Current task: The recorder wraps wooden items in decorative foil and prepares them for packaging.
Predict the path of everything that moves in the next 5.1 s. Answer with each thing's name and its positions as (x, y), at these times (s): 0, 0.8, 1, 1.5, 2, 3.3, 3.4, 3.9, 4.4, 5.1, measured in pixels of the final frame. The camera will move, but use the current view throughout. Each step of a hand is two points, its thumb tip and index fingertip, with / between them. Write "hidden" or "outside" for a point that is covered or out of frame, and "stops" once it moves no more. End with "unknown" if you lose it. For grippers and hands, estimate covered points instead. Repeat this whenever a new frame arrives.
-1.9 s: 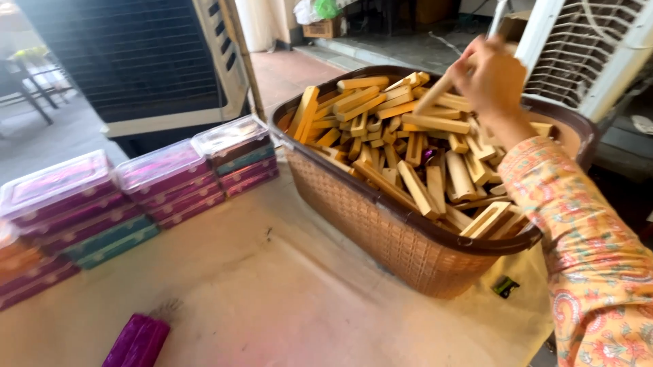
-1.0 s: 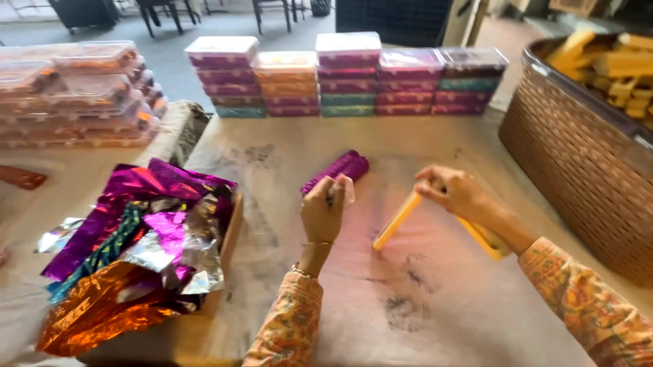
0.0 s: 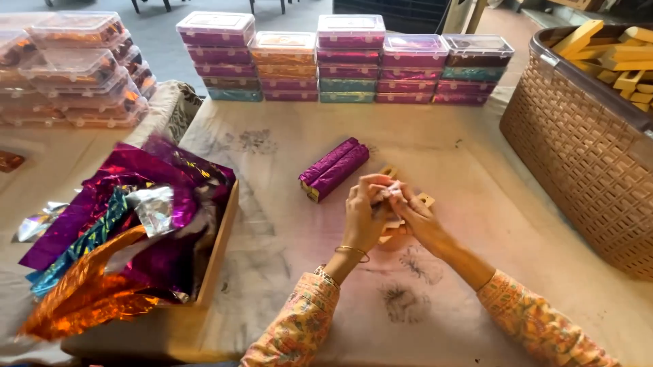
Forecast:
slotted wooden holder: (408, 217) (399, 230) (400, 218) (394, 217) (394, 219) (387, 221) (391, 218) (392, 218) (393, 219) (401, 210)
slotted wooden holder: (382, 181) (357, 199) stops
small stained wiping cloth: (391, 192) (441, 189) (441, 185) (417, 195) (412, 203) (399, 219) (409, 207) (412, 203) (411, 203) (383, 230)
left hand: (388, 197)/(380, 176) (381, 253)/(366, 217) (379, 244)/(367, 211) (382, 242)/(361, 207) (382, 245)/(365, 207) (380, 243)/(365, 207) stops
right hand: (398, 197)/(385, 181) (440, 198)/(436, 190) (441, 194)/(437, 186) (409, 217)/(400, 205) (404, 221)/(401, 213) (391, 229)/(388, 219) (402, 220)/(400, 212) (405, 216)/(401, 209) (404, 218)/(401, 208) (383, 238)/(376, 214)

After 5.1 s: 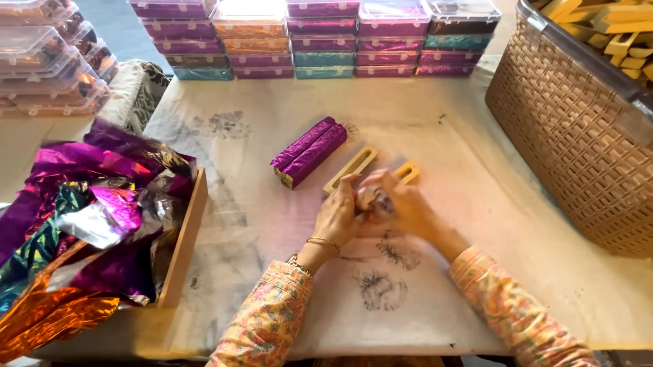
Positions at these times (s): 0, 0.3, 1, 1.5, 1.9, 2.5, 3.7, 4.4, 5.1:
slotted wooden holder: (396, 181) (385, 188) (394, 180) (387, 185) (387, 187) (387, 187) (387, 192) (396, 183) (388, 189)
small stained wiping cloth: (375, 201) (400, 175) (376, 199) (390, 198) (392, 197) (400, 192) (410, 178) (365, 196) (409, 185)
right hand: (375, 209)/(370, 184) (397, 185)/(391, 173) (381, 207)/(372, 197) (385, 200)/(381, 192) (389, 197)/(382, 187) (391, 196)/(385, 185) (405, 183)/(402, 170) (381, 209)/(366, 195) (404, 194)/(404, 190)

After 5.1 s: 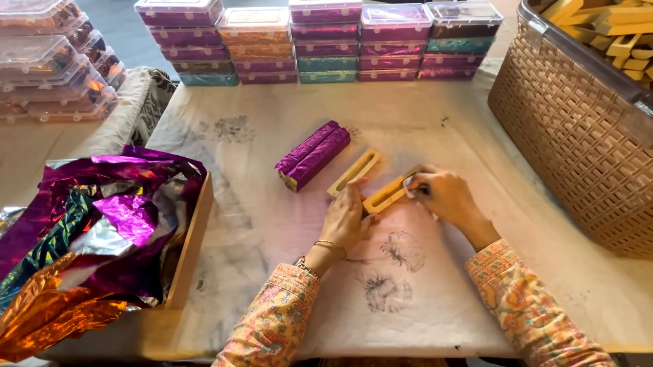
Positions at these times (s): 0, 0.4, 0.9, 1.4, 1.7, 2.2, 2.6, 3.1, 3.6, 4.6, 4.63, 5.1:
slotted wooden holder: (393, 191) (393, 192) (394, 187) (407, 194) (403, 190) (404, 190) (397, 192) (396, 191) (395, 191) stops
small stained wiping cloth: (414, 187) (398, 195) (439, 157) (445, 169) (383, 203) (387, 207) (400, 200) (400, 198) (407, 189) (413, 168) stops
left hand: (379, 217)/(362, 180) (375, 215)/(362, 181) (368, 200)/(366, 176) (386, 219)/(379, 201) (379, 216)/(365, 181) (380, 217)/(366, 180) stops
right hand: (409, 196)/(409, 192) (399, 202)/(385, 192) (436, 165)/(435, 157) (447, 178)/(437, 168) (393, 209)/(379, 199) (394, 215)/(381, 205) (405, 206)/(392, 193) (405, 202)/(392, 193) (411, 196)/(400, 184) (418, 180)/(408, 170) (417, 182)/(407, 171) (415, 184)/(405, 175)

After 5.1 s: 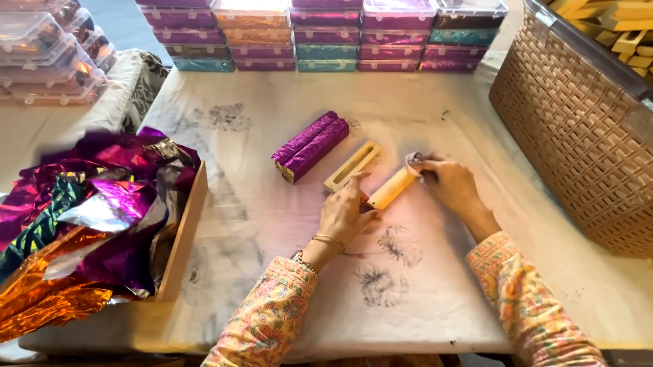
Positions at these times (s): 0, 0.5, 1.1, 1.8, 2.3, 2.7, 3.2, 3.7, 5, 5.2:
small stained wiping cloth: (415, 163) (412, 164) (416, 164) (399, 192) (407, 183) (418, 166) (413, 172) (402, 184) (421, 167) (398, 171)
left hand: (380, 215)/(366, 173) (379, 215)/(368, 174) (381, 215)/(369, 174) (379, 216)/(369, 177) (379, 215)/(369, 177) (378, 215)/(367, 176) (377, 216)/(367, 175) (377, 215)/(367, 174) (373, 206)/(363, 192) (357, 187)/(363, 177)
right hand: (418, 179)/(409, 170) (414, 183)/(404, 173) (422, 174)/(413, 166) (406, 198)/(396, 186) (408, 192)/(402, 181) (416, 183)/(411, 172) (413, 193)/(395, 173) (401, 199)/(389, 189) (420, 176)/(414, 166) (404, 181)/(395, 169)

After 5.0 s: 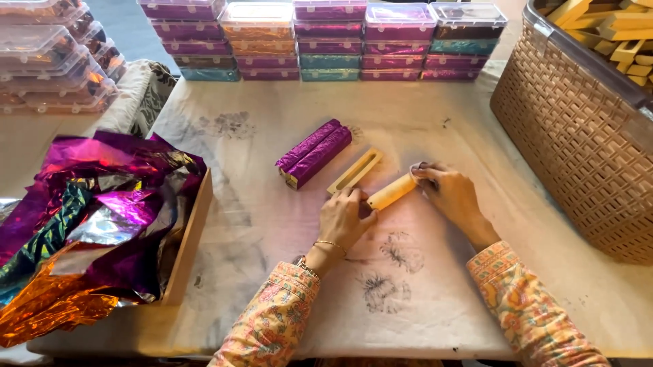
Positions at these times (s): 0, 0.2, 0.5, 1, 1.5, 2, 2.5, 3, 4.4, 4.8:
slotted wooden holder: (394, 191) (385, 189) (391, 197) (397, 191) (396, 191) (389, 193) (388, 190) (396, 187) (381, 183) (380, 182)
small stained wiping cloth: (420, 172) (398, 176) (416, 187) (389, 204) (389, 207) (392, 206) (387, 208) (384, 204) (411, 180) (401, 196)
left hand: (373, 210)/(363, 197) (357, 192)/(363, 181) (376, 212)/(383, 194) (378, 218)/(372, 182) (375, 217)/(370, 195) (373, 217)/(370, 183) (373, 216)/(359, 170) (369, 215)/(358, 169) (368, 197)/(360, 183) (364, 207)/(361, 185)
right hand: (419, 181)/(413, 171) (403, 186)/(394, 174) (410, 190)/(405, 183) (386, 213)/(381, 201) (387, 215)/(380, 203) (390, 211)/(383, 201) (384, 213)/(371, 201) (383, 212)/(372, 201) (411, 191)/(402, 177) (395, 198)/(380, 180)

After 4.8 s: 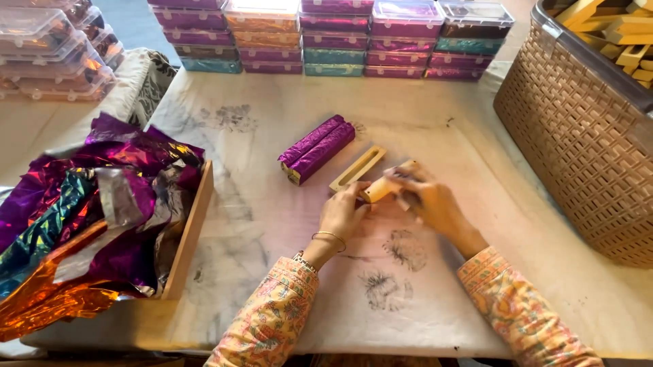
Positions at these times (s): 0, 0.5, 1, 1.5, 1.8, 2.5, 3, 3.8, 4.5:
slotted wooden holder: (391, 181) (394, 184) (432, 141) (457, 161) stops
slotted wooden holder: (358, 169) (358, 169) (361, 170) (387, 186) (392, 190) stops
small stained wiping cloth: (406, 196) (408, 199) (448, 162) (428, 166) (405, 198) (407, 202) (419, 188) (395, 198) (414, 186)
left hand: (368, 206)/(366, 183) (370, 197)/(369, 176) (356, 192)/(348, 169) (367, 204)/(362, 185) (379, 216)/(371, 183) (376, 216)/(373, 184) (378, 216)/(372, 185) (372, 214)/(364, 181) (377, 219)/(369, 185)
right hand: (400, 198)/(385, 179) (396, 196)/(386, 173) (432, 168)/(439, 154) (432, 169)/(442, 157) (402, 210)/(395, 196) (397, 206)/(397, 194) (415, 193)/(410, 184) (392, 211)/(384, 198) (413, 193)/(408, 185)

